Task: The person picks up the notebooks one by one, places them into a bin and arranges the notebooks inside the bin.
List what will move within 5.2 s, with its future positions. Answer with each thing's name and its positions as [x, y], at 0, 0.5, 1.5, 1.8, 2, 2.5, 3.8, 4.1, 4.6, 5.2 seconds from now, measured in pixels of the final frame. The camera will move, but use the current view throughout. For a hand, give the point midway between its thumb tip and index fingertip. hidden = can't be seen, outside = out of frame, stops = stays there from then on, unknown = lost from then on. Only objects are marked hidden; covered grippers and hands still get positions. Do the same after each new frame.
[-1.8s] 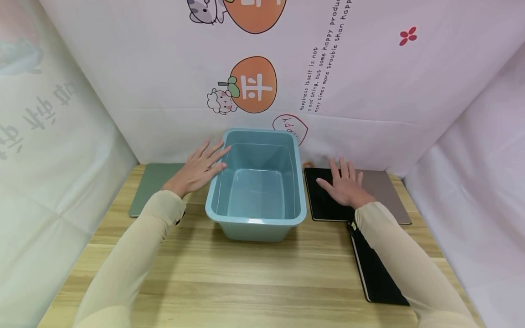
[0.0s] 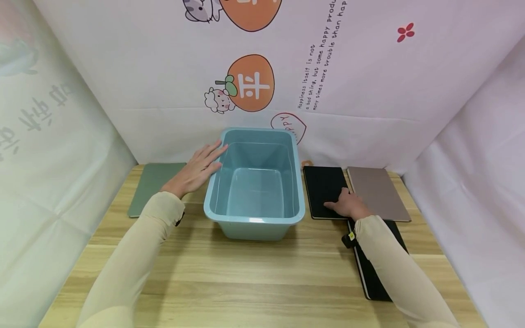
small black notebook: [326, 191] [326, 191] [326, 190] [327, 190] [328, 190] [328, 188] [329, 181] [333, 177] [337, 168] [342, 160]
right hand: [341, 196] [343, 196] [344, 194] [345, 190] [347, 188] [353, 181] [355, 174] [359, 171] [365, 162] [371, 154]

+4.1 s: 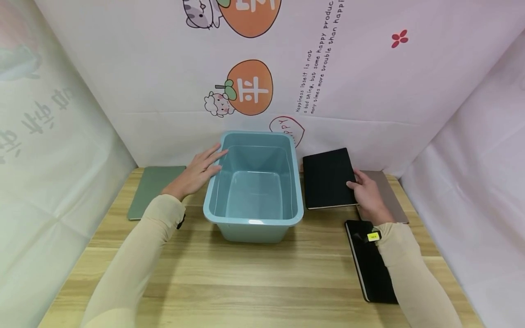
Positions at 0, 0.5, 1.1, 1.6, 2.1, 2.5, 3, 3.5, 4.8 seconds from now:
small black notebook: [331, 179] [334, 170] [339, 162] [338, 155] [330, 150] [324, 147] [315, 145] [303, 139] [276, 141]
right hand: [357, 173] [362, 164] [367, 156] [366, 150] [359, 145] [353, 141] [345, 139] [332, 133] [305, 135]

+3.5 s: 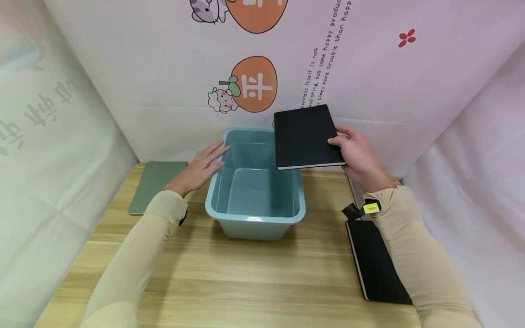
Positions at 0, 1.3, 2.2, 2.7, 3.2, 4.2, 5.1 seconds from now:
small black notebook: [307, 138] [279, 139] [267, 151] [261, 156] [256, 162] [249, 165] [248, 173]
right hand: [337, 132] [309, 133] [292, 143] [288, 146] [277, 157] [274, 156] [276, 161]

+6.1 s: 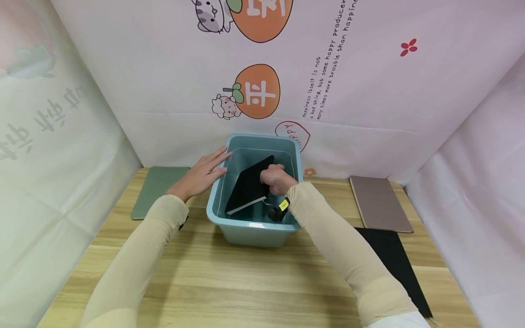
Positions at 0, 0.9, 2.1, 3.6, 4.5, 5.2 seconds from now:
small black notebook: [249, 185] [253, 190] [254, 197] stops
right hand: [276, 173] [267, 180] [263, 171] unknown

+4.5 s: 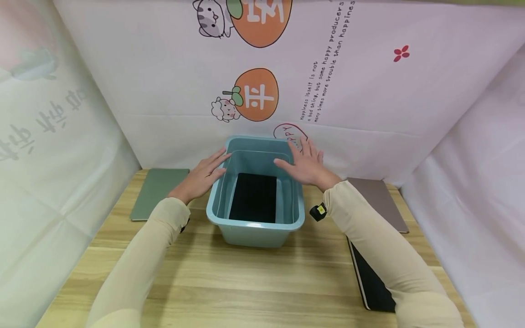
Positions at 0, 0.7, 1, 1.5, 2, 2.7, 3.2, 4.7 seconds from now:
right hand: [288, 150] [301, 151] unknown

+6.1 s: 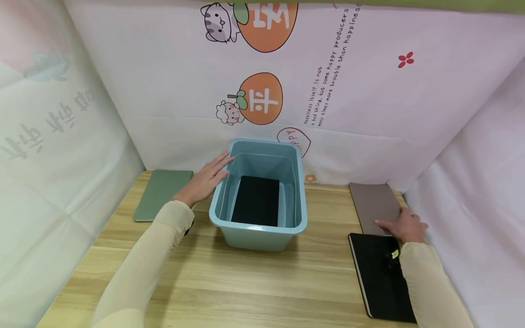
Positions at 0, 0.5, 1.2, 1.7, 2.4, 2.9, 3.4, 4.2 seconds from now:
taupe notebook: [377, 208] [377, 207] [380, 204] [379, 204] [378, 203] [382, 202] [381, 197] [379, 187]
right hand: [396, 215] [401, 212] [409, 204] [408, 202] [409, 203] [414, 203] [411, 199] [410, 189]

